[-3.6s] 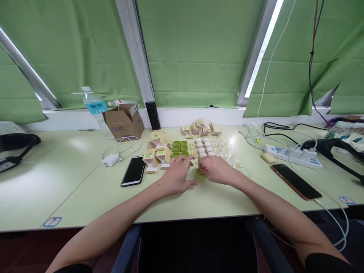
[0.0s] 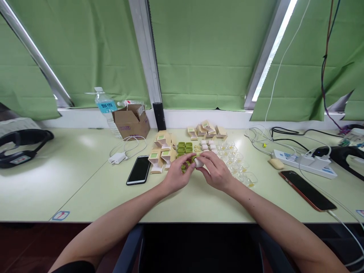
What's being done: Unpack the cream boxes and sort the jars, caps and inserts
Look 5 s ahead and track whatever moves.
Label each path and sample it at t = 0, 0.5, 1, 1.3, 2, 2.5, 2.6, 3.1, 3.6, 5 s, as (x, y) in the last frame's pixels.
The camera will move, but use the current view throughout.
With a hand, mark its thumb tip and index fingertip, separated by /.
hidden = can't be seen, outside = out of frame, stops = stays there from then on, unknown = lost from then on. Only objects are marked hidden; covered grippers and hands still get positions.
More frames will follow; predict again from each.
green hinged plastic case with yellow loop: (191, 161) (193, 158) (194, 156) (195, 158) (191, 153) (192, 154) (192, 154) (197, 163) (201, 163) (201, 163)
small white cream jar: (198, 162) (201, 160) (202, 157) (204, 154) (209, 165) stops
left hand: (195, 164)/(197, 155) (196, 160)/(200, 152) (198, 161)/(200, 151) (196, 163)/(197, 153) (191, 158)/(190, 147) (191, 159)/(191, 148) (192, 160)/(192, 148) (202, 169)/(197, 155) (196, 161)/(196, 160) (199, 164)/(194, 161)
right hand: (200, 166)/(194, 159) (201, 162)/(196, 154) (201, 160)/(196, 151) (204, 158)/(202, 151) (212, 168)/(210, 165) (215, 162)/(211, 158) (215, 155)/(212, 151) (201, 168)/(195, 154) (199, 169)/(199, 156) (198, 168)/(199, 157)

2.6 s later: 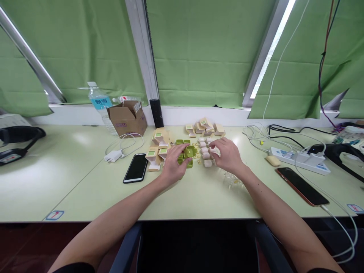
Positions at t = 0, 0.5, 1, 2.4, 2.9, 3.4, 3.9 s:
green hinged plastic case with yellow loop: (190, 152) (195, 161) (199, 161) (198, 161) (198, 161) (194, 159) (190, 159)
left hand: (189, 157)/(189, 146) (199, 167)/(194, 153) (193, 158)/(193, 157) (197, 161)/(191, 159) (196, 160)/(192, 160) (197, 165)/(198, 153) (194, 165)/(193, 154)
right hand: (213, 153)/(209, 149) (199, 165)/(193, 151) (197, 166)/(196, 153) (196, 166)/(196, 154) (195, 166)/(196, 154) (196, 166)/(195, 157) (204, 157)/(200, 158)

